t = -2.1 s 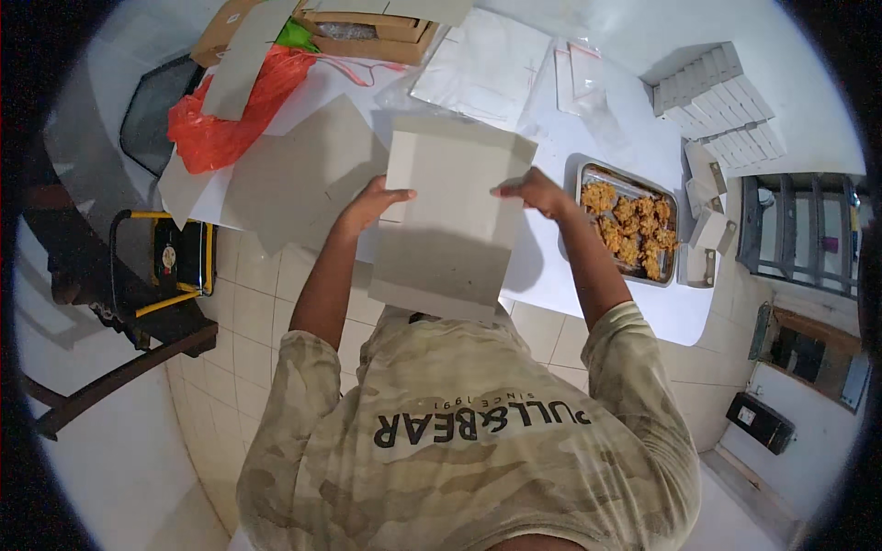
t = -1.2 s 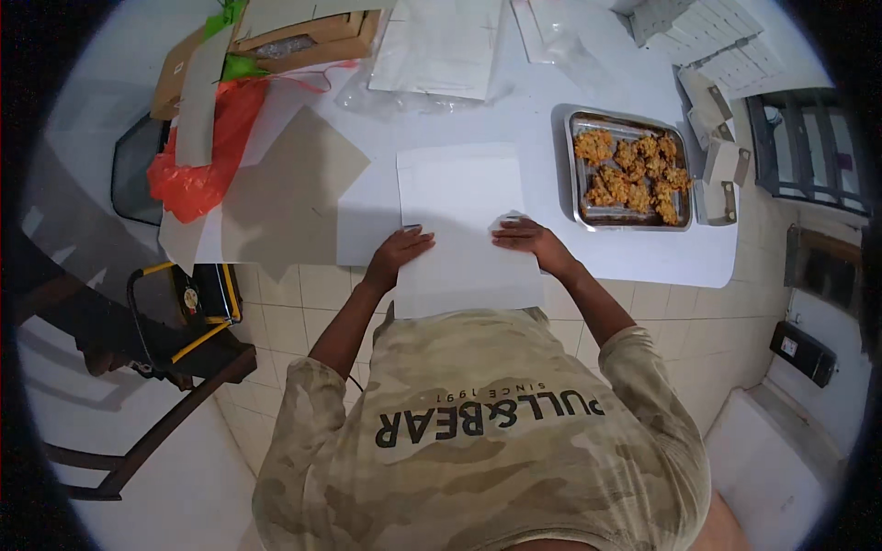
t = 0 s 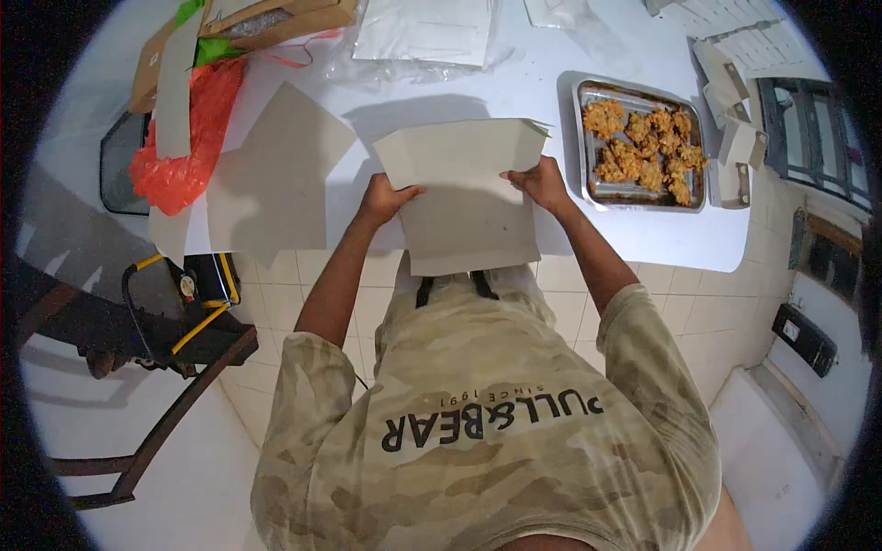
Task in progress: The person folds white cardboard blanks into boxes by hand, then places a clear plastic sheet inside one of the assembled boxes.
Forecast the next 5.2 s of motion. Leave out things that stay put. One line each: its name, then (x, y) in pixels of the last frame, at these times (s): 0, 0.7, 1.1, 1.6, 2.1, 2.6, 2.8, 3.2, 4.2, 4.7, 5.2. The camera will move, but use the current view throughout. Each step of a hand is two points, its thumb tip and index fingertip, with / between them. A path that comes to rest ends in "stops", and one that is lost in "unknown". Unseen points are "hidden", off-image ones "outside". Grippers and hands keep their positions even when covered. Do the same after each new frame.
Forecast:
white and grey cardboard box blank: (464, 196) (462, 244) (461, 249) (466, 252) (456, 215) (468, 210) (472, 201) (468, 230) (458, 188) stops
white and grey cardboard box blank: (464, 196) (462, 244) (461, 249) (466, 252) (456, 215) (468, 210) (472, 201) (468, 230) (458, 188) stops
left hand: (425, 191)/(409, 181) (413, 221)/(422, 217) (410, 240)/(422, 217) (415, 236)/(430, 221) (417, 199)/(388, 163) (411, 193)/(416, 181) (414, 182)/(421, 170) (419, 213)/(428, 204) (425, 182)/(400, 131) (419, 197)/(433, 165) (330, 236)/(311, 230)
right hand: (504, 177)/(509, 167) (516, 217)/(504, 210) (514, 239)/(493, 213) (511, 249)/(490, 225) (494, 209)/(504, 192) (513, 193)/(519, 181) (528, 186)/(518, 176) (518, 225)/(506, 210) (449, 199)/(458, 159) (449, 199)/(450, 166) (449, 201)/(446, 158)

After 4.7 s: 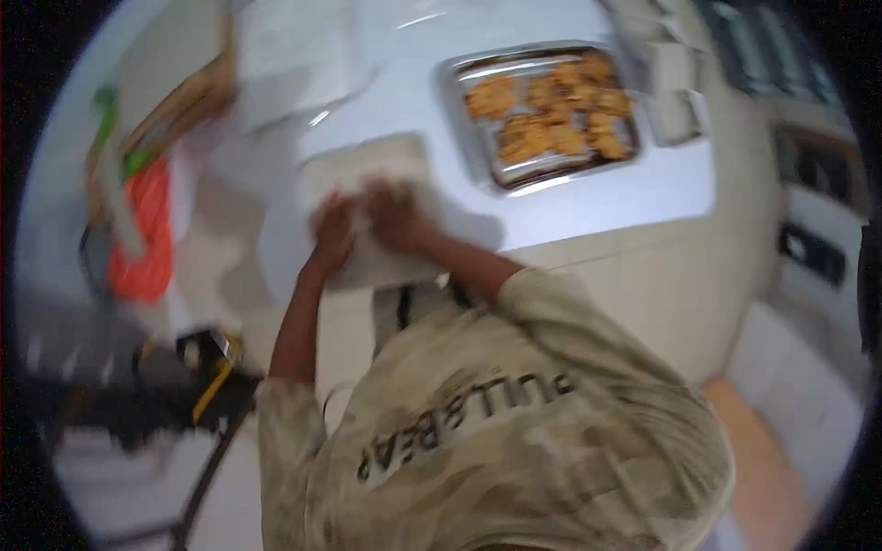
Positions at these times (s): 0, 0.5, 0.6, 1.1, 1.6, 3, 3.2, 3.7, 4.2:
white and grey cardboard box blank: (372, 214) (375, 213) (377, 210) (390, 188) (385, 194) (379, 194) (376, 195) (350, 205) (371, 194)
white and grey cardboard box blank: (372, 214) (375, 213) (377, 210) (390, 188) (385, 194) (379, 194) (376, 195) (350, 205) (371, 194)
left hand: (347, 231)/(348, 199) (284, 286)/(268, 285) (286, 315)/(276, 317) (349, 188)/(338, 172) (339, 199)/(338, 194) (298, 185)/(299, 185) (297, 189)/(297, 186) (285, 220)/(277, 212) (332, 224)/(326, 212)
right hand: (372, 226)/(361, 196) (373, 228)/(355, 190) (377, 230)/(360, 188) (430, 169)/(447, 155) (444, 204)/(457, 190) (442, 213)/(446, 201) (440, 210)/(444, 200) (423, 206)/(424, 191) (328, 224)/(344, 209)

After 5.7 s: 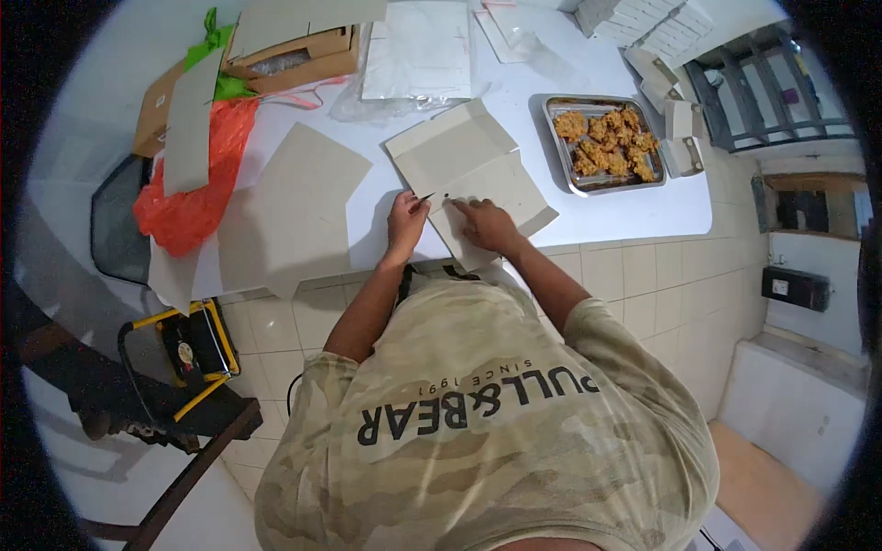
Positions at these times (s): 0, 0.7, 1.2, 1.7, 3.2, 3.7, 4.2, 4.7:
white and grey cardboard box blank: (469, 183) (454, 187) (525, 121) (481, 116) (451, 172) (428, 133) (397, 184) (369, 189)
white and grey cardboard box blank: (469, 183) (462, 184) (545, 117) (494, 115) (489, 151) (540, 135) (498, 149) (476, 159)
left hand: (427, 202)/(415, 194) (427, 209)/(422, 204) (559, 228)/(568, 210) (486, 246)/(477, 221) (432, 157)/(432, 158) (370, 121)/(373, 123) (259, 267)/(260, 265) (442, 263)/(435, 212)
right hand: (466, 228)/(457, 201) (457, 221)/(454, 181) (568, 189)/(537, 195) (505, 193)/(472, 191) (472, 199)/(472, 158) (551, 150)/(535, 115) (456, 163)/(457, 129) (516, 178)/(539, 149)

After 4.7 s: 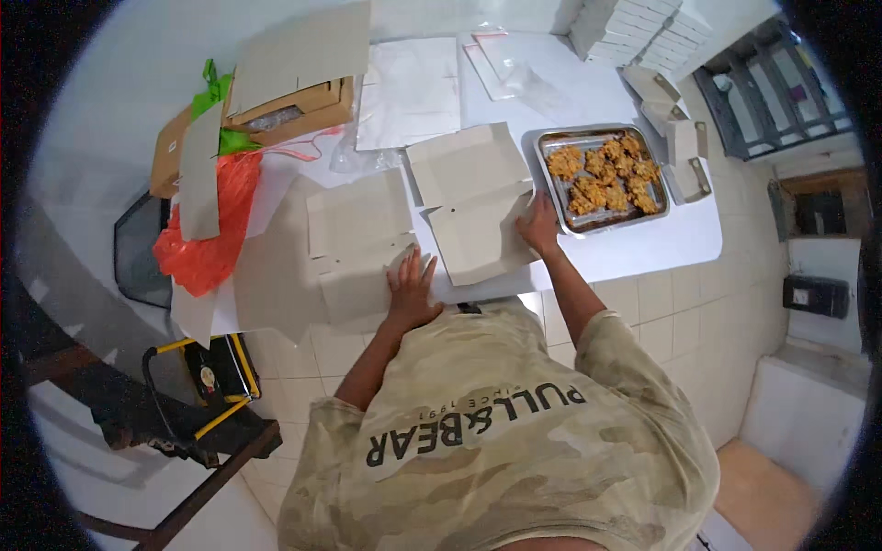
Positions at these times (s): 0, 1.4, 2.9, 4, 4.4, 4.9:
white and grey cardboard box blank: (475, 201) (473, 211) (494, 213) (488, 237) (487, 239) (469, 237)
left hand: (441, 307)/(433, 259) (447, 247)/(444, 249) (457, 237)/(462, 238) (468, 265)/(453, 264) (452, 261)/(439, 258) (428, 246)/(424, 245)
right hand: (515, 219)/(537, 188) (479, 233)/(489, 225) (471, 233)/(475, 233) (461, 259)/(461, 264) (451, 255)/(450, 259) (449, 259)/(446, 264)

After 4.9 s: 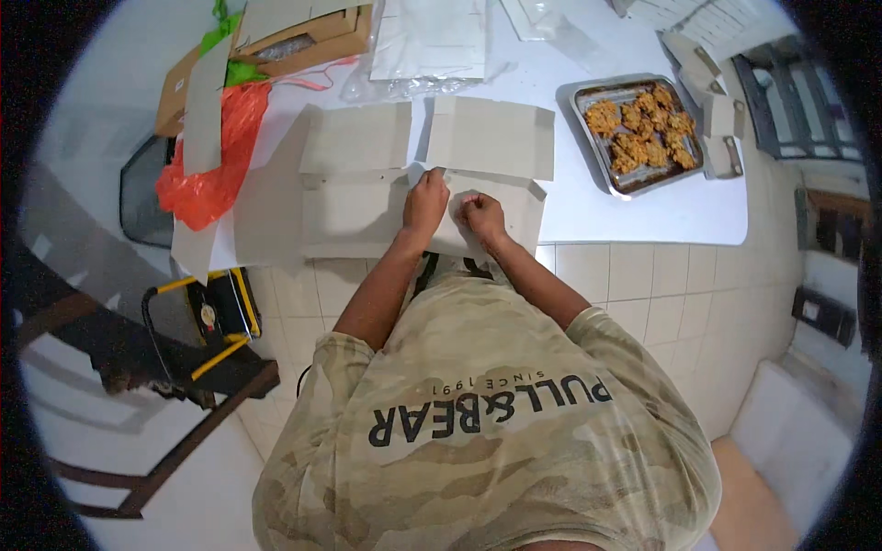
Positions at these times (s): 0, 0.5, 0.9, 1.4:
left hand: (442, 182)/(437, 181) (446, 174)/(436, 176) (440, 178)/(425, 176) (504, 188)/(494, 190)
right hand: (464, 199)/(460, 204) (462, 204)/(462, 206) (527, 211)/(533, 202) (526, 205)/(531, 188)

